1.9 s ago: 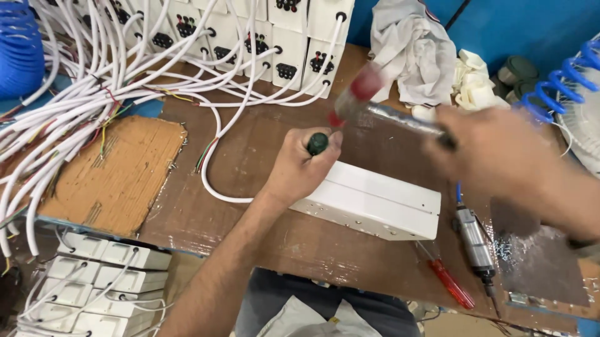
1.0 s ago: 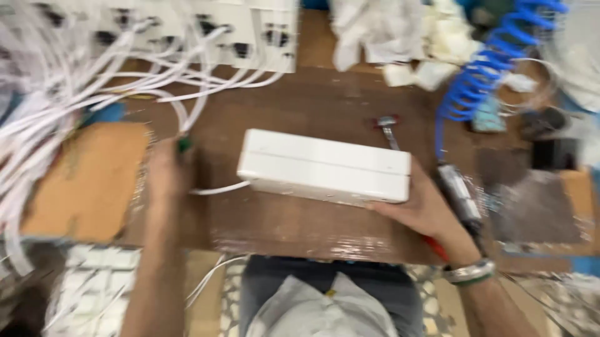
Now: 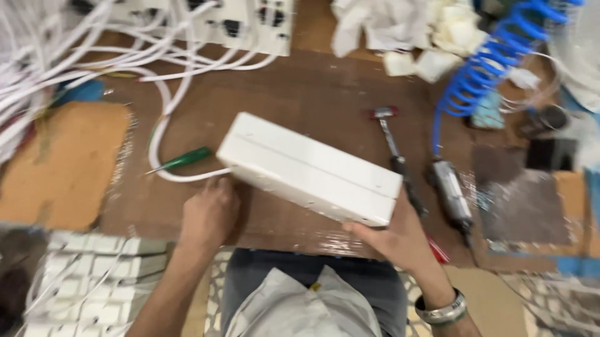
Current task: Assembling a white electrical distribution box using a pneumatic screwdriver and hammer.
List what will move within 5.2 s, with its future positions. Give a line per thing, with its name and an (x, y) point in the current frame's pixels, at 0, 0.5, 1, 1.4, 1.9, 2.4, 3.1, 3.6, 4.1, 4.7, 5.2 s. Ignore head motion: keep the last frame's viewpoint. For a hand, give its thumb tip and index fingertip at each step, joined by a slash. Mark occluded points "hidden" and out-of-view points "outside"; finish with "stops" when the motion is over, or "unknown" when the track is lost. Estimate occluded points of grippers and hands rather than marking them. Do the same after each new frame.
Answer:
silver pneumatic screwdriver: (453, 195) (453, 188) (509, 226) (552, 254) (539, 254) (537, 251) (563, 116) (488, 97) (451, 106) (442, 110) (435, 97)
small metal screw: hidden hidden (388, 252) (385, 250) (382, 242) (381, 243) (390, 177) (383, 159) hidden hidden hidden
left hand: (230, 197)/(225, 195) (330, 264)/(339, 256) (383, 261)/(388, 251) (371, 254)/(379, 245) (369, 250)/(378, 240) (369, 251)/(376, 241) (385, 184)/(393, 132) (377, 200)/(387, 140) (388, 221)/(377, 162) stops
right hand: (343, 234)/(377, 179) (442, 203)/(467, 187) (492, 229)/(464, 218) outside/(564, 215) outside/(565, 211) outside/(551, 209) (504, 113)/(479, 93) (446, 115)/(428, 93) (434, 131)/(420, 112) (416, 139)/(412, 131) (417, 131)/(405, 120)

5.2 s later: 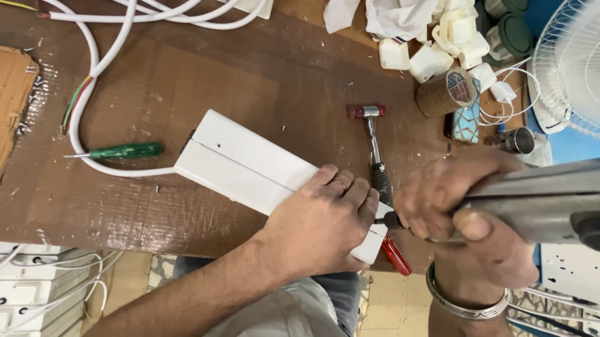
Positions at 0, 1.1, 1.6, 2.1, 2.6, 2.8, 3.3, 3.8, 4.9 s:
white distribution box: (279, 184) (296, 197) (289, 194) (289, 194) (289, 194) (289, 194) (289, 194) (289, 194) (299, 179)
silver pneumatic screwdriver: (520, 206) (452, 194) (472, 183) outside outside outside (398, 145) outside outside
small metal screw: hidden hidden hidden (255, 280) (267, 311) (270, 301) (219, 199) (218, 128) hidden
left hand: (365, 257)/(365, 189) (339, 278)/(335, 256) (140, 203)/(136, 196) (244, 293)/(243, 277) (260, 325)/(264, 315) (260, 312)/(262, 310) (229, 202)/(185, 159) (213, 141)/(176, 79) (199, 95)/(231, 107)
right hand: (462, 228)/(444, 201) (474, 152)/(457, 147) (459, 189)/(482, 161) outside outside/(489, 334) outside/(473, 330) (294, 119)/(322, 15) outside (162, 30)/(192, 11)

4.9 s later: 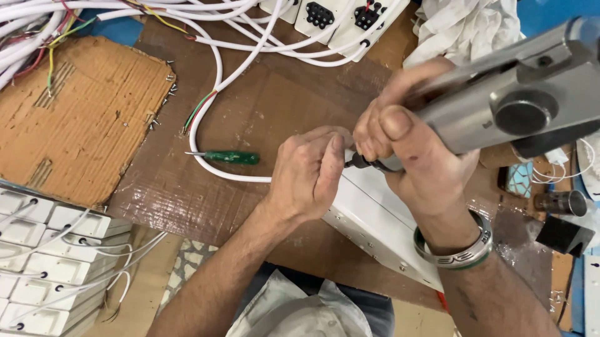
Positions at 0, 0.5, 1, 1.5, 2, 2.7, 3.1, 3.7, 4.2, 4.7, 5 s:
silver pneumatic screwdriver: (487, 108) (478, 83) (478, 92) (482, 93) (476, 104) (478, 115) (478, 113) (472, 120) (484, 139) (495, 124) (494, 93)
right hand: (385, 116)/(396, 99) (387, 89)/(398, 75) (382, 102)/(393, 80) (387, 98)/(396, 77) (390, 103)/(403, 82) (394, 113)/(406, 91) (387, 118)/(404, 93) (372, 122)/(392, 100) (384, 132)/(401, 105) (406, 103)/(438, 69) (419, 84)/(439, 55)

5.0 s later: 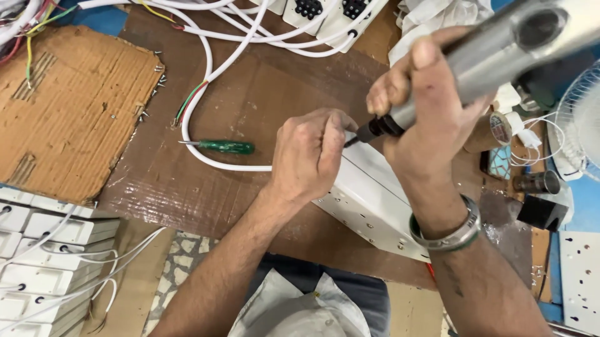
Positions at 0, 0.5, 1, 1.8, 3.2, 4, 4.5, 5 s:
white distribution box: (370, 195) (373, 193) (371, 191) (379, 211) (358, 186) stops
silver pneumatic screwdriver: (487, 66) (485, 88) (495, 79) (598, 238) (492, 223) (484, 201) (470, 216) (438, 178)
left hand: (339, 121)/(352, 135) (340, 117)/(352, 133) (337, 117)/(353, 130) (339, 182)/(350, 164) (340, 153)/(371, 138) (517, 245)/(571, 234) (523, 218)/(548, 209) (527, 231)/(549, 208)
right hand: (417, 60)/(435, 32) (410, 83)/(433, 41) (427, 65)/(438, 38) outside (499, 207)/(479, 190) (454, 215)/(461, 176) (435, 206)/(439, 172) (385, 205)/(389, 186)

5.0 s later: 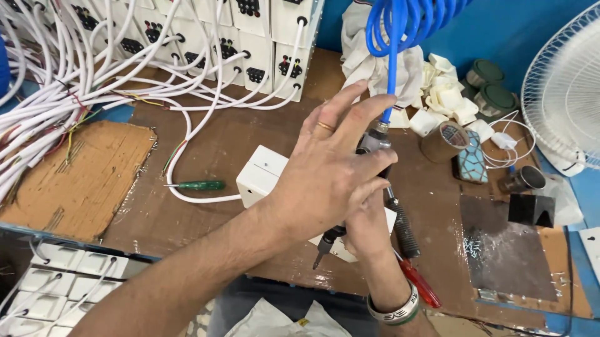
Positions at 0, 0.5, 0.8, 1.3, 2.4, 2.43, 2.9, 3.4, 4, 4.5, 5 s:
white distribution box: (309, 199) (309, 199) (309, 199) (309, 199) (311, 209) (311, 209) (306, 209) (300, 209) stops
silver pneumatic screwdriver: (361, 178) (355, 170) (349, 173) (335, 186) (285, 132) (284, 132) (248, 127) (244, 128) (244, 123) (230, 115) (216, 111)
left hand: (381, 186)/(386, 164) (381, 182)/(386, 164) (379, 183)/(387, 161) (371, 185)/(377, 154) (269, 176)/(264, 168) (269, 175)/(264, 168) (267, 175)/(263, 167) (267, 181)/(252, 147) (269, 180)/(259, 156) stops
right hand: (351, 220)/(352, 203) (360, 227)/(361, 210) (349, 186)/(351, 165) (349, 182)/(352, 163) (293, 109)/(297, 97) (291, 109)/(296, 97) (261, 131)/(266, 115) (256, 133)/(263, 120) (253, 130)/(258, 113) (234, 130)/(240, 118) (221, 128)/(223, 114)

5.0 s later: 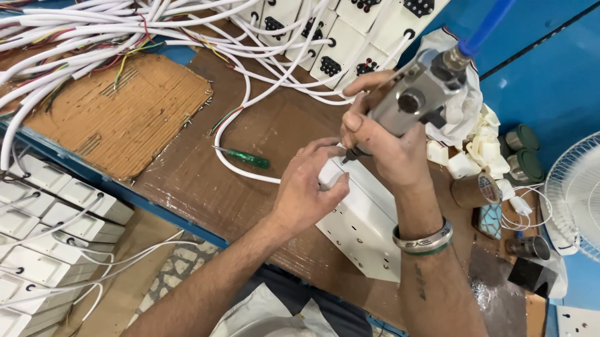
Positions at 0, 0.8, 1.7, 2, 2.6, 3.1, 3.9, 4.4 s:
white distribution box: (359, 217) (367, 217) (399, 216) (395, 214) (425, 211) (436, 233) stops
red-headed hammer: hidden hidden (434, 216) (434, 216) (434, 216) (436, 219) (480, 246) (574, 210)
green-handled screwdriver: (245, 157) (245, 157) (245, 157) (245, 157) (245, 157) (269, 166) (343, 145) (368, 166)
silver pneumatic screwdriver: (403, 105) (483, 138) outside outside (484, 220) (474, 232) stops
left hand: (347, 176)/(345, 152) (345, 180)/(347, 156) (379, 124)/(386, 100) (337, 137)/(349, 139) (328, 150)/(338, 149) (268, 161)/(272, 150) (366, 139)/(373, 140) (400, 175)/(373, 187)
right hand: (346, 114)/(350, 100) (406, 122)/(419, 96) outside/(597, 238) (487, 255)/(480, 245) (429, 226)/(445, 222) (425, 247)/(429, 235) (450, 265)/(446, 273) (494, 247)/(490, 229)

